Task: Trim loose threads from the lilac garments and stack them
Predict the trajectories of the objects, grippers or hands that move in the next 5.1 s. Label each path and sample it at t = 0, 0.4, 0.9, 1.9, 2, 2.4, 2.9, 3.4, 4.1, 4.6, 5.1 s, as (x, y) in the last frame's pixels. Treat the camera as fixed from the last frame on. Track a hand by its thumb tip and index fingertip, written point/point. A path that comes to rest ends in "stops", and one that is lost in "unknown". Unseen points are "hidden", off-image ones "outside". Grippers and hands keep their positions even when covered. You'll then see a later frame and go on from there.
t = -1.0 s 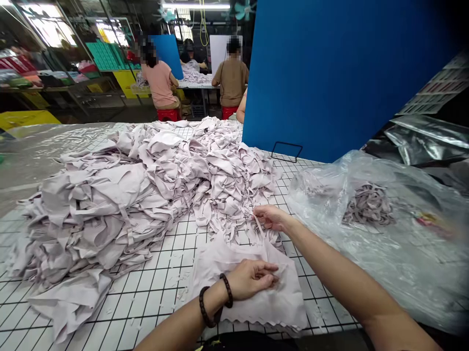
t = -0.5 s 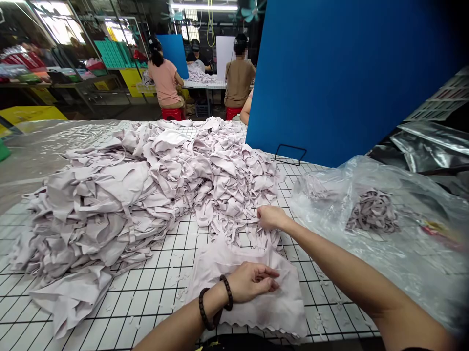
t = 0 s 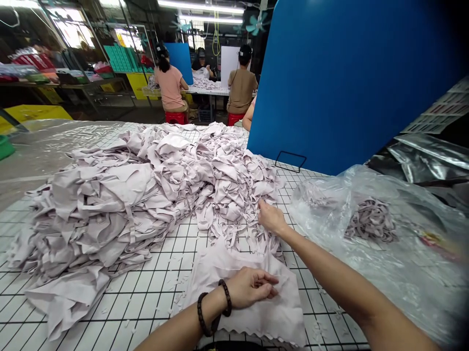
left hand: (275, 287)/(279, 284) (256, 246)/(245, 229) (265, 247)/(266, 252) (266, 269)/(259, 263) (264, 275)/(260, 267) (266, 280)/(261, 275) (266, 279)/(261, 277) (264, 279)/(260, 277) (262, 280)/(260, 277) (265, 279)/(262, 280) (265, 278)/(266, 266)
right hand: (263, 212)/(259, 208) (263, 222)/(254, 218) (274, 223)/(265, 220) (270, 265)/(266, 262) (272, 266)/(265, 261) (274, 266)/(272, 267) (266, 270)/(264, 275) (264, 272)/(266, 277) (264, 271)/(268, 276) (272, 263)/(267, 268) (270, 230)/(272, 232)

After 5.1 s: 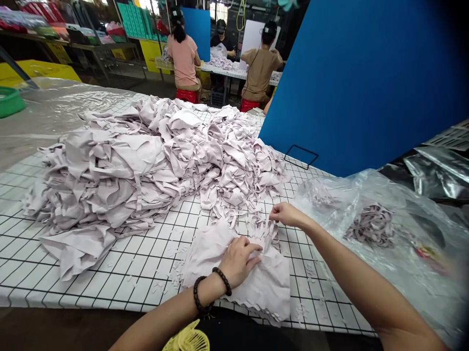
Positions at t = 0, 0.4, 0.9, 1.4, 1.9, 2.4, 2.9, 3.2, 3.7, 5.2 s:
left hand: (260, 260)/(263, 250) (261, 259)/(263, 244) (226, 226)/(234, 224) (224, 225)/(233, 225) (223, 226)/(232, 223) (219, 223)/(222, 226) (222, 230)/(223, 235) (225, 252)/(219, 243) (224, 253)/(217, 250) (211, 222)/(214, 215)
right hand: (271, 219)/(272, 222) (268, 217)/(263, 214) (246, 203)/(243, 200) (249, 187)/(250, 186) (233, 194)/(229, 190) (222, 225)/(219, 219) (223, 231)/(225, 232) (226, 242)/(225, 244) (225, 246)/(224, 250) (242, 172)/(244, 175)

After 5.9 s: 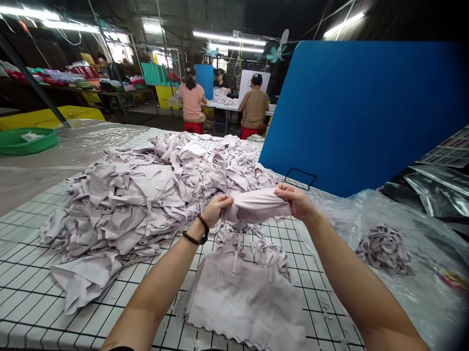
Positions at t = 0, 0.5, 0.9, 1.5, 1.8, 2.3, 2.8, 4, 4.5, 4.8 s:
lilac scalloped camisole bra: (255, 206) (250, 211) (238, 222) (258, 207) (249, 212) (243, 220) (244, 199) (228, 227) stops
left hand: (235, 199)/(234, 203) (227, 192)/(226, 195) (228, 196)/(236, 199) (238, 212)/(236, 209) (241, 196)/(237, 175) (251, 187)/(256, 184) (224, 169)/(225, 169) (207, 207)/(207, 207) (204, 201)/(203, 203) (205, 202)/(204, 204)
right hand: (277, 193)/(278, 194) (274, 199)/(271, 192) (259, 205)/(257, 194) (272, 168)/(267, 163) (257, 180)/(252, 178) (253, 189)/(251, 186) unknown

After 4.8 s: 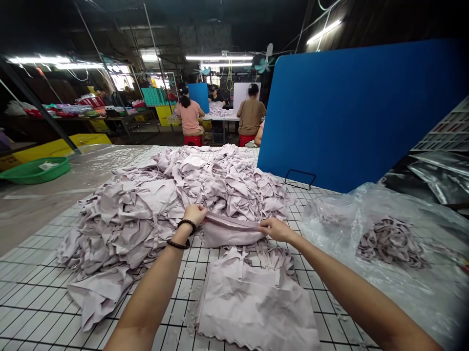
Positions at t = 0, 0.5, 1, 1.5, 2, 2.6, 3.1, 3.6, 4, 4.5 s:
lilac scalloped camisole bra: (232, 231) (236, 233) (259, 217) (262, 223) (264, 224) (262, 231) (262, 227) (266, 208) (285, 156) (264, 225)
left hand: (207, 211)/(207, 212) (204, 200)/(206, 200) (221, 192)/(223, 194) (223, 202)/(223, 202) (224, 215)/(226, 210) (220, 209)/(225, 204) (219, 210)/(226, 201) (226, 190)/(228, 188) (242, 140)/(242, 138) (226, 213)/(223, 212)
right hand: (258, 227)/(263, 233) (272, 237)/(279, 240) (300, 217)/(305, 220) (300, 216)/(306, 219) (303, 213)/(309, 213) (302, 229)/(306, 231) (302, 222)/(309, 222) (305, 204)/(309, 202) (331, 144)/(332, 145) (307, 228)/(307, 230)

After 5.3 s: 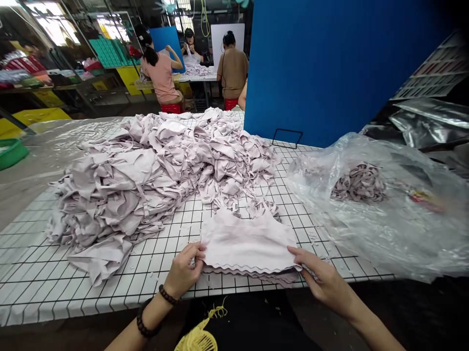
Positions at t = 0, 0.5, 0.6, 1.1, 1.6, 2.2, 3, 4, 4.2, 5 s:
lilac scalloped camisole bra: (248, 244) (250, 245) (250, 245) (247, 241) (239, 228) (240, 228) (245, 240) (244, 244) stops
left hand: (199, 257)/(204, 260) (228, 258)/(238, 255) (258, 256)/(270, 252) (270, 233)/(276, 229) (269, 230)/(275, 227) (269, 231)/(275, 226) (263, 220)/(262, 225) (264, 235)/(258, 234) stops
right hand: (302, 272)/(291, 264) (293, 229)/(290, 230) (279, 203)/(280, 209) (264, 180)/(267, 182) (268, 169)/(268, 172) (275, 163)/(272, 166) (264, 219)/(267, 224) (262, 228)/(265, 233) stops

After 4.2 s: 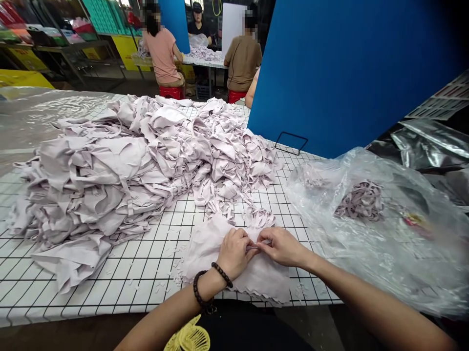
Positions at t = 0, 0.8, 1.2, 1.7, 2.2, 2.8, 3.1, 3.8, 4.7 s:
left hand: (259, 250)/(253, 248) (258, 250)/(253, 249) (258, 250)/(253, 249) (259, 252)/(252, 250) (258, 255)/(257, 243) (219, 219)/(222, 213) (219, 219)/(222, 213) (225, 219)/(226, 216) (230, 231)/(229, 238)
right hand: (259, 244)/(261, 247) (259, 242)/(263, 246) (258, 245)/(261, 249) (267, 239)/(261, 240) (273, 218)/(270, 208) (216, 188)/(217, 192) (225, 165)/(222, 169) (228, 215)/(220, 209) (230, 231)/(230, 230)

